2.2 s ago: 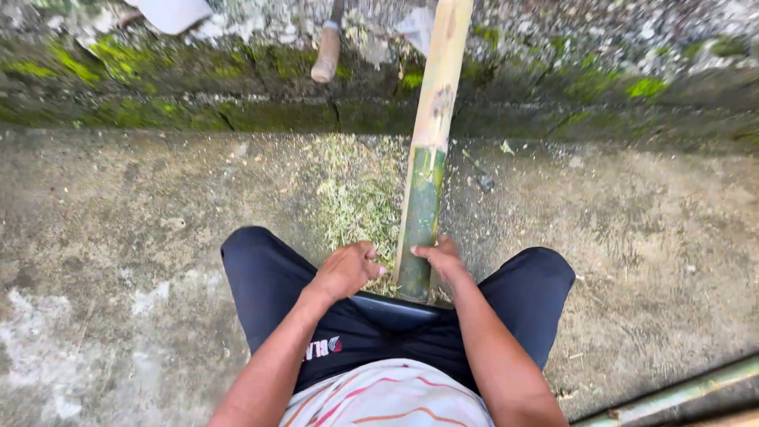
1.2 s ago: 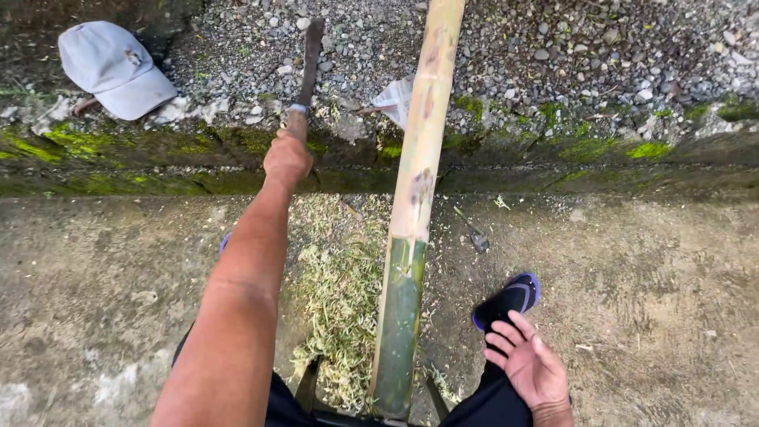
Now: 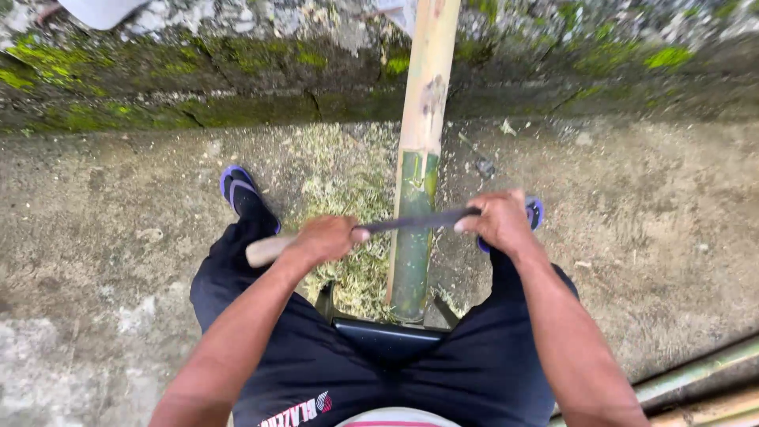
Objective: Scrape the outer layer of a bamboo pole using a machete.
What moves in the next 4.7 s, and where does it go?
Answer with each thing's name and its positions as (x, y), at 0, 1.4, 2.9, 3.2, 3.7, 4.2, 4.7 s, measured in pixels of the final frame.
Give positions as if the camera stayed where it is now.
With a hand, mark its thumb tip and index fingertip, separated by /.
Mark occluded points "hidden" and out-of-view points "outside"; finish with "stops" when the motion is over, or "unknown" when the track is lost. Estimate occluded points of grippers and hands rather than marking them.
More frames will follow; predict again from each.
machete with wooden handle: (382, 227) (397, 194) (405, 163) (394, 244) (402, 152) (391, 244) (395, 175)
left hand: (367, 237)/(354, 236) (395, 203)/(371, 205) (399, 174)/(373, 181) (385, 252)/(357, 261) (396, 167)/(370, 180) (382, 256)/(356, 263) (387, 188)/(360, 200)
right hand: (456, 232)/(463, 217) (451, 204)/(467, 196) (456, 179)/(473, 173) (441, 260)/(460, 252) (456, 172)/(470, 167) (439, 266)/(454, 256) (446, 190)/(462, 188)

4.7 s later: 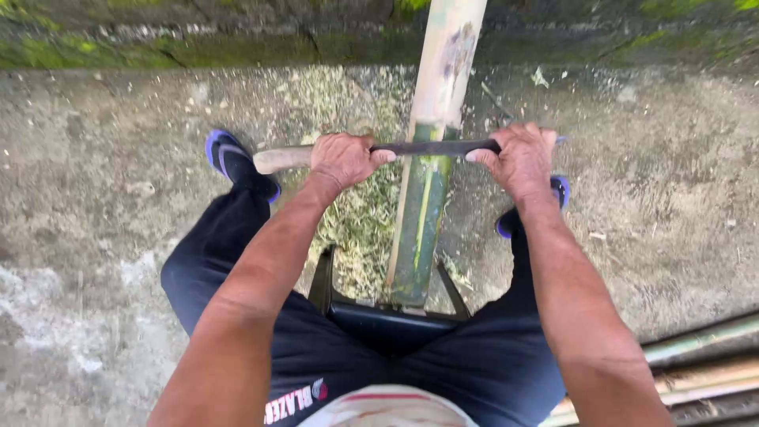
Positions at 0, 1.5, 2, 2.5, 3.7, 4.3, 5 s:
machete with wooden handle: (407, 148) (415, 139) (388, 255) (407, 134) (400, 142) (408, 114) (399, 136)
left hand: (396, 154)/(363, 165) (396, 148)/(366, 156) (370, 257)/(347, 252) (391, 144)/(363, 147) (390, 153)/(359, 161) (403, 122)/(368, 131) (388, 153)/(360, 155)
right hand: (467, 159)/(486, 155) (471, 150)/(489, 139) (435, 268)/(457, 257) (470, 148)/(497, 134) (468, 152)/(491, 137) (476, 129)/(500, 117) (469, 154)/(491, 147)

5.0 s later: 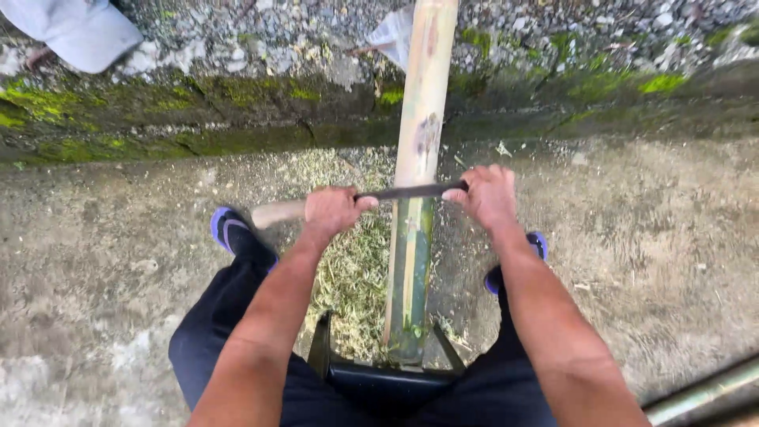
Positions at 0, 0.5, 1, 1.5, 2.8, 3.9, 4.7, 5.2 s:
machete with wooden handle: (385, 195) (389, 248) (389, 285) (391, 280) (384, 319) (394, 232) (387, 306) (394, 207)
left hand: (377, 209)/(354, 213) (379, 254)/(353, 261) (380, 283)/(355, 288) (377, 289)/(353, 290) (371, 323)/(355, 319) (393, 240)/(376, 243) (388, 313)/(368, 313) (393, 215)/(371, 222)
right hand: (445, 206)/(462, 199) (443, 250)/(463, 241) (446, 283)/(466, 272) (442, 286)/(467, 278) (440, 323)/(454, 308) (451, 225)/(466, 205) (446, 301)/(463, 279) (452, 204)/(471, 186)

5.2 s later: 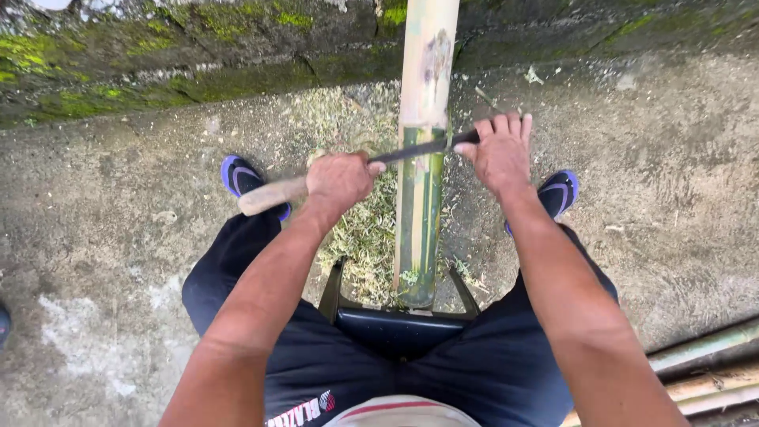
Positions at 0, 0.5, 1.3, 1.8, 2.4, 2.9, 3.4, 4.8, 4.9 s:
machete with wooden handle: (387, 158) (387, 136) (385, 178) (386, 141) (386, 162) (379, 158) (377, 173) (387, 239) (390, 259)
left hand: (384, 166)/(362, 175) (385, 146)/(362, 152) (377, 184)/(352, 193) (374, 159)/(349, 168) (379, 167)/(357, 178) (372, 168)/(349, 175) (371, 168)/(349, 172) (376, 244)/(355, 250) (379, 261)/(359, 266)
right hand: (453, 152)/(475, 131) (456, 132)/(476, 106) (448, 168)/(468, 146) (448, 136)/(466, 109) (452, 153)/(467, 125) (446, 152)/(465, 126) (445, 155)/(461, 127) (445, 231)/(459, 205) (449, 253)/(461, 226)

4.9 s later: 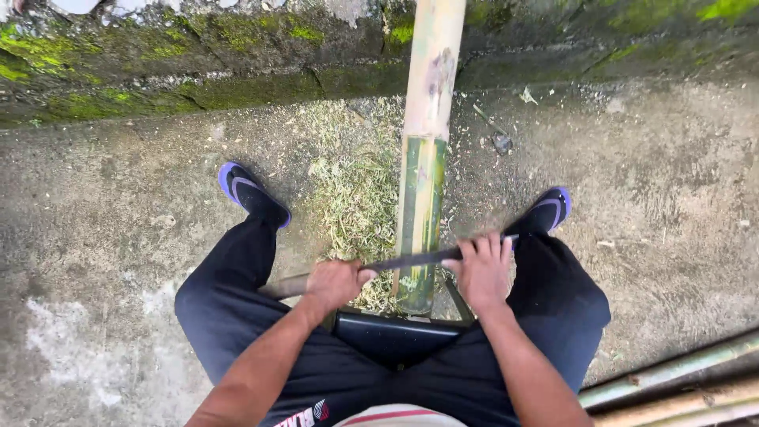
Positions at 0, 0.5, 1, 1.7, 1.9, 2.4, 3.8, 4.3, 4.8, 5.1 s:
machete with wooden handle: (388, 264) (394, 151) (384, 234) (388, 237) (395, 175) (391, 232) (393, 194) (388, 209) (380, 272) (388, 204)
left hand: (377, 266)/(356, 271) (391, 162)/(369, 168) (381, 243)/(362, 245) (386, 243)/(362, 247) (390, 188)/(370, 190) (389, 240)/(368, 244) (386, 206)/(366, 208) (383, 217)/(362, 225) (374, 274)/(355, 271) (378, 214)/(367, 215)
right hand: (445, 259)/(458, 233) (458, 149)/(468, 123) (448, 225)/(464, 199) (452, 228)/(467, 203) (458, 168)/(475, 143) (455, 226)/(471, 203) (456, 191)/(475, 162) (452, 206)/(472, 179) (444, 265)/(462, 243) (454, 201)/(471, 173)

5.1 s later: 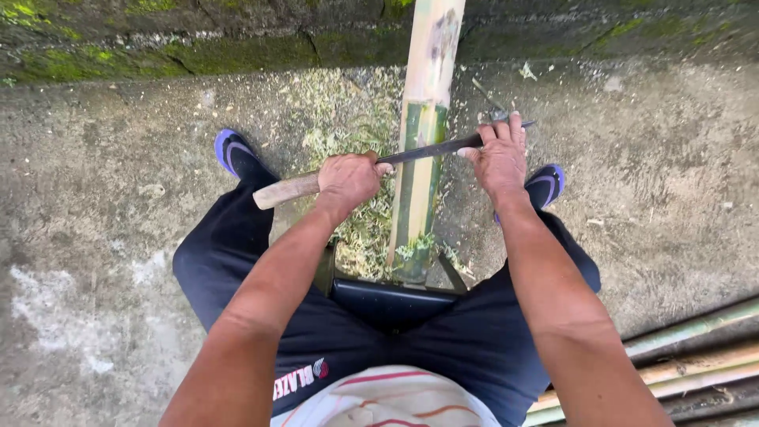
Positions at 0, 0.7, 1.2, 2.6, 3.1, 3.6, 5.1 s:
machete with wooden handle: (395, 158) (390, 234) (392, 208) (400, 162) (411, 107) (405, 144) (402, 129)
left hand: (385, 165)/(373, 168) (386, 234)/(369, 234) (384, 214)/(364, 218) (385, 165)/(369, 175) (399, 120)/(381, 128) (395, 154)/(377, 161) (389, 135)/(374, 146)
right hand: (461, 157)/(479, 129) (454, 227)/(472, 204) (452, 213)/(470, 191) (458, 163)/(488, 144) (474, 114)/(505, 92) (468, 152)/(495, 136) (463, 134)/(491, 114)

